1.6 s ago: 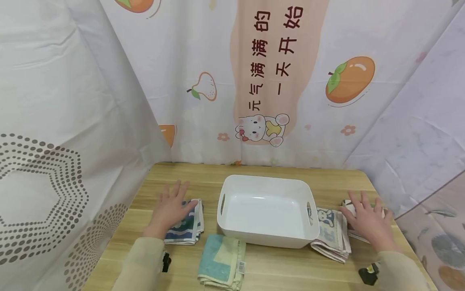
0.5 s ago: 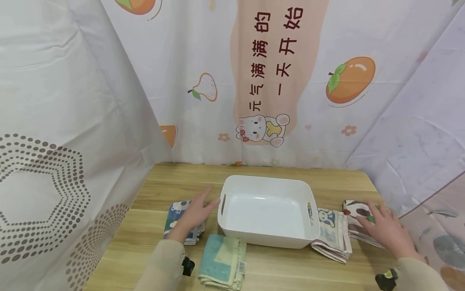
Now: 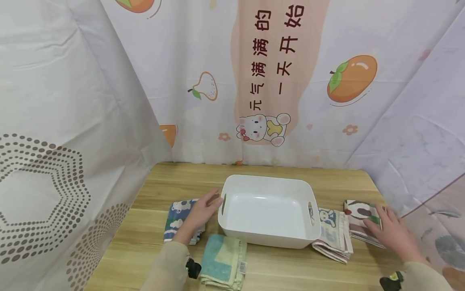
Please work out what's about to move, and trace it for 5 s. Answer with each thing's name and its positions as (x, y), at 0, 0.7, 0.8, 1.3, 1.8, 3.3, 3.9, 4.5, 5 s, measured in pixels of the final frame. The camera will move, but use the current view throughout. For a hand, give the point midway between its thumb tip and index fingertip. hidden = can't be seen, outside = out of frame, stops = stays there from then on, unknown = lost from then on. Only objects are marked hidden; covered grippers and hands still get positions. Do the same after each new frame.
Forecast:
right hand: (375, 212) (372, 218) (372, 218) (370, 219) (372, 218) (387, 219) (393, 222) stops

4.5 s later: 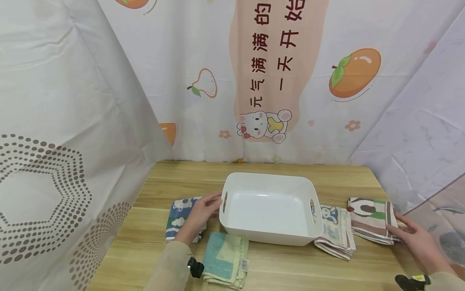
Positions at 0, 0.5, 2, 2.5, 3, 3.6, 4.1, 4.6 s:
folded towel with brown and green stripes: (373, 218) (374, 219) (373, 198) (368, 193) (361, 188) (353, 185) (349, 184) (343, 182)
left hand: (219, 198) (220, 198) (220, 198) (220, 198) (220, 197) (214, 190) (216, 183) (229, 178)
right hand: (396, 221) (398, 221) (400, 198) (394, 191) (386, 187) (378, 185) (374, 183) (367, 181)

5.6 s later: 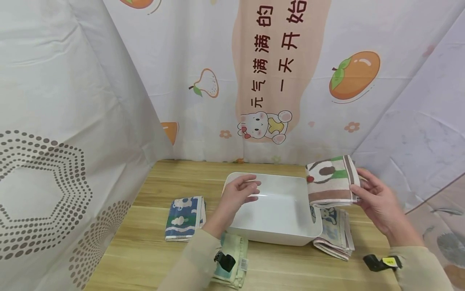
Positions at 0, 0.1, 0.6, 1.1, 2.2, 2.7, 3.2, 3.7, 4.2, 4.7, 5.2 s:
folded towel with brown and green stripes: (332, 182) (331, 182) (326, 182) (322, 183) (311, 186) (306, 189) (301, 191) (296, 192) (292, 192) (288, 193) (284, 195)
left hand: (254, 182) (256, 183) (262, 184) (269, 186) (274, 190) (278, 192) (278, 190) (279, 190) (275, 188) (270, 187) (266, 187)
right hand: (354, 180) (353, 180) (349, 180) (344, 180) (333, 182) (328, 184) (322, 186) (317, 187) (315, 187) (312, 187) (311, 185)

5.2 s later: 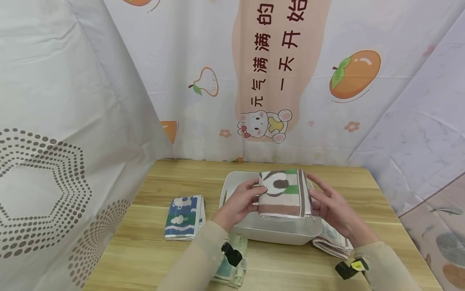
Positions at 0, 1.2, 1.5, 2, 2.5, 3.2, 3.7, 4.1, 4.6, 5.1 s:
folded towel with brown and green stripes: (283, 195) (278, 201) (276, 202) (275, 202) (272, 200) (271, 198) (269, 198) (267, 201) (266, 203) (266, 206)
left hand: (266, 186) (261, 190) (260, 190) (260, 186) (258, 183) (256, 181) (255, 185) (253, 186) (252, 187) (252, 191)
right hand: (311, 184) (298, 190) (294, 190) (290, 191) (285, 190) (283, 188) (280, 189) (278, 191) (277, 193) (277, 196)

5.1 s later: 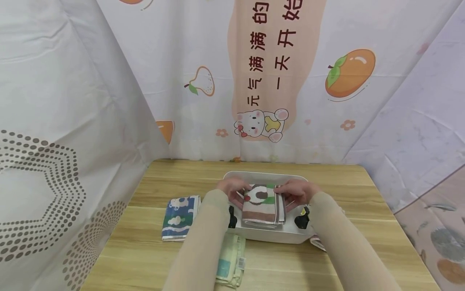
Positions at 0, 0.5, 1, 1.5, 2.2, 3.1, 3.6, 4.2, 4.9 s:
left hand: (249, 191) (249, 195) (249, 198) (249, 198) (249, 200) (248, 196) (248, 188) (250, 181) (234, 178)
right hand: (274, 195) (274, 198) (273, 202) (273, 204) (274, 206) (276, 205) (279, 201) (281, 196) (292, 191)

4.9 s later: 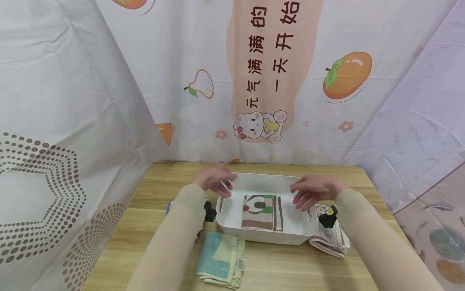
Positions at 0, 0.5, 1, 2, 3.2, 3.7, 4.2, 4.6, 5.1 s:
left hand: (233, 180) (224, 185) (220, 190) stops
right hand: (291, 192) (304, 190) (318, 188) (340, 196) (347, 210) (346, 214) (345, 218) (342, 220) (340, 220)

